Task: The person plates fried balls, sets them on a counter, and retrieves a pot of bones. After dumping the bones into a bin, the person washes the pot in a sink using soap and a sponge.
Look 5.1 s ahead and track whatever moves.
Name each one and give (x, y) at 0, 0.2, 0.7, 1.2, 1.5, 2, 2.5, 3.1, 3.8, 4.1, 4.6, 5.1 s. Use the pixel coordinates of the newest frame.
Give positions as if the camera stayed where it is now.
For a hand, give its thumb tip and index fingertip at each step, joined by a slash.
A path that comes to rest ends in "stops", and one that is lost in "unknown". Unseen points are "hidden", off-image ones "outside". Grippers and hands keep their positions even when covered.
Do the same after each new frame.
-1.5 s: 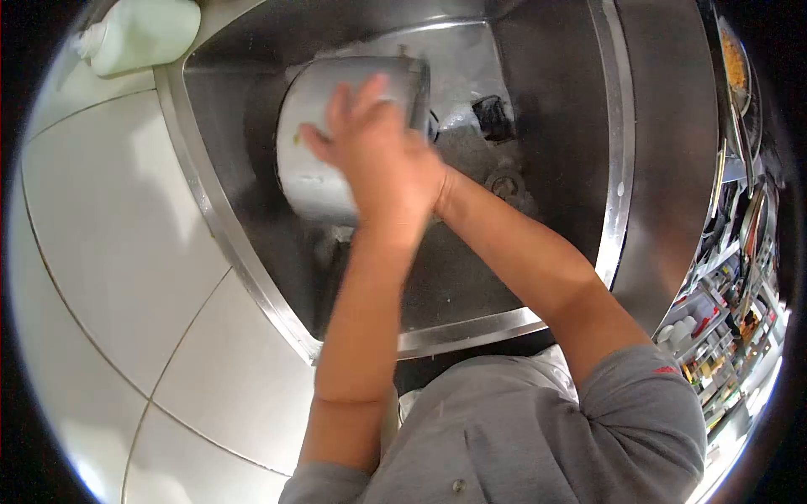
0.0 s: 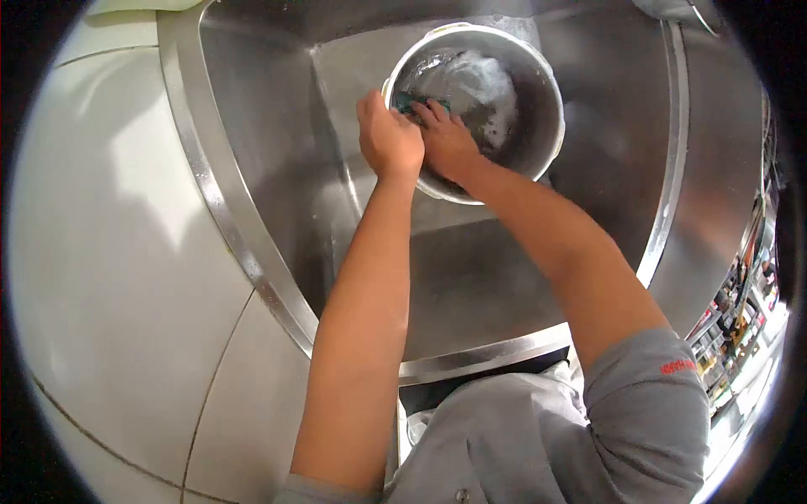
large metal pot: (474, 113) (475, 112) (476, 112) (475, 111) (477, 111) (477, 109) (479, 107) (427, 166) (442, 175) stops
green and gray sponge: (414, 105) (428, 70) (442, 82) (437, 78) (440, 82) (466, 60) (460, 76) (447, 123) (430, 186) stops
black scouring pad: (532, 80) (532, 80) (532, 80) (532, 80) (532, 80) (532, 80) (532, 80) (532, 80) (532, 80) (532, 80) (523, 69) (506, 117)
left hand: (393, 111)/(385, 99) (393, 115)/(383, 103) (395, 116)/(386, 105) (397, 116)/(384, 104) (399, 115)/(385, 107) (399, 116)/(388, 110) (400, 119)/(388, 112) (372, 191)/(352, 185) outside unknown
right hand: (432, 131)/(418, 106) (432, 122)/(422, 97) (443, 115)/(435, 89) (431, 109)/(427, 77) (420, 113)/(416, 84) (451, 109)/(449, 75) (456, 107)/(454, 75) (449, 167)/(445, 133) (584, 178)/(569, 162) (543, 126)/(539, 114) (525, 91)/(524, 93) (562, 138)/(548, 132)

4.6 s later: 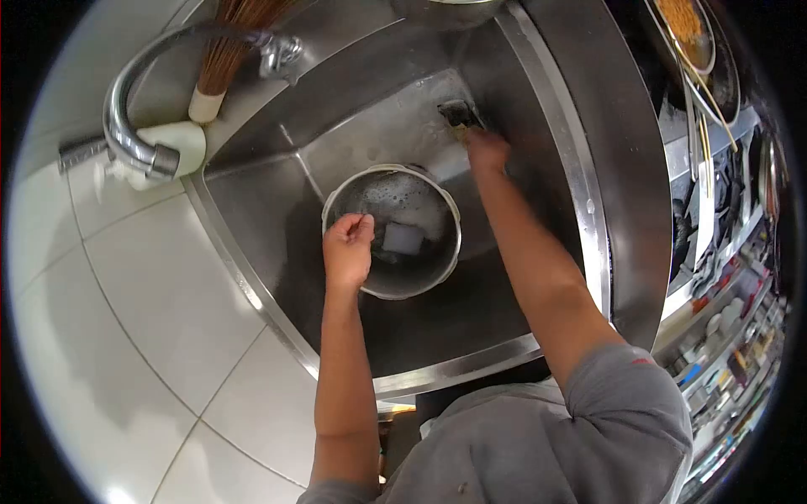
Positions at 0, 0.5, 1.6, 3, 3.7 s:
green and gray sponge: (402, 239) (402, 239) (402, 239) hidden (414, 214)
black scouring pad: (459, 117) (394, 189) (347, 159) (318, 167) (318, 167)
black scouring pad: hidden (444, 140) (449, 129) (311, 267) (377, 232)
left hand: (372, 212)/(373, 218) (376, 177)/(385, 171) (336, 171)/(337, 167) (318, 261)/(320, 261) (352, 252)/(341, 237)
right hand: (469, 135)/(471, 136) (445, 186)/(438, 184) (450, 133)/(464, 120) (373, 239)/(367, 233) (391, 227)/(390, 210)

